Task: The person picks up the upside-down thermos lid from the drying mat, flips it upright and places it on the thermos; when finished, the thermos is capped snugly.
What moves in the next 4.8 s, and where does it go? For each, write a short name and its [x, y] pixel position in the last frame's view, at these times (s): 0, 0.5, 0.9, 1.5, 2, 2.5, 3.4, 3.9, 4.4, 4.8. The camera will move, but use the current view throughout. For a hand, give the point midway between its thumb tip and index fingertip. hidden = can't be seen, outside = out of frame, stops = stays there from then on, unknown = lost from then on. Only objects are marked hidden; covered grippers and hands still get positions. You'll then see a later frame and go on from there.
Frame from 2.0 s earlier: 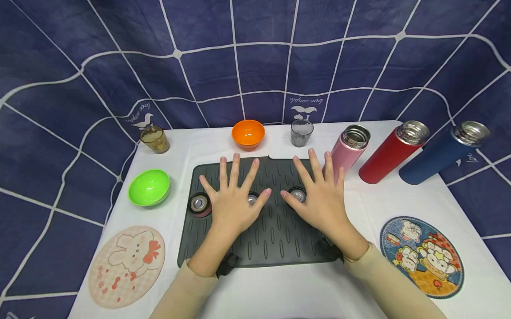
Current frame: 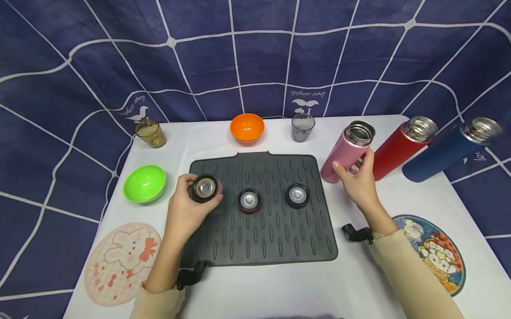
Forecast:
pink thermos lid: [205, 189] [268, 161] [324, 145] [346, 126] [360, 124] [364, 123] [363, 128] stops
left hand: [205, 188] [274, 158] [326, 138] [356, 125] [370, 119] [371, 117] [370, 122] [371, 124] stops

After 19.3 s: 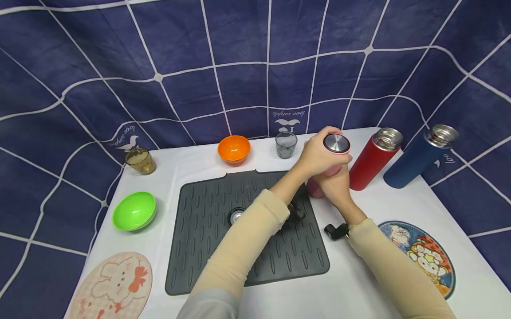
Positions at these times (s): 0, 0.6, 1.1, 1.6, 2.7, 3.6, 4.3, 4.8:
right hand: [318, 160] [324, 164] [321, 163] [324, 161] [321, 163] [318, 165] [318, 168] [331, 163]

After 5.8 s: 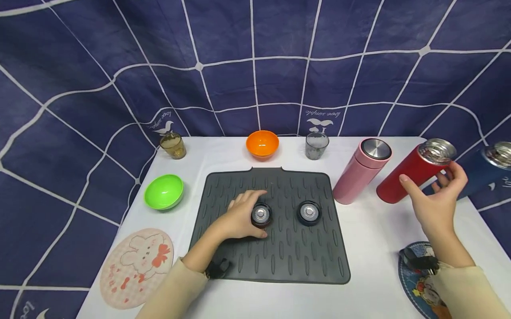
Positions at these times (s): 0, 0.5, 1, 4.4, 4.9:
red thermos lid: [261, 214] [261, 214] [257, 204] [462, 160] [453, 154]
left hand: [265, 215] [263, 217] [260, 205] [471, 159] [463, 152]
right hand: [433, 170] [422, 159] [424, 162] [409, 185] [407, 179]

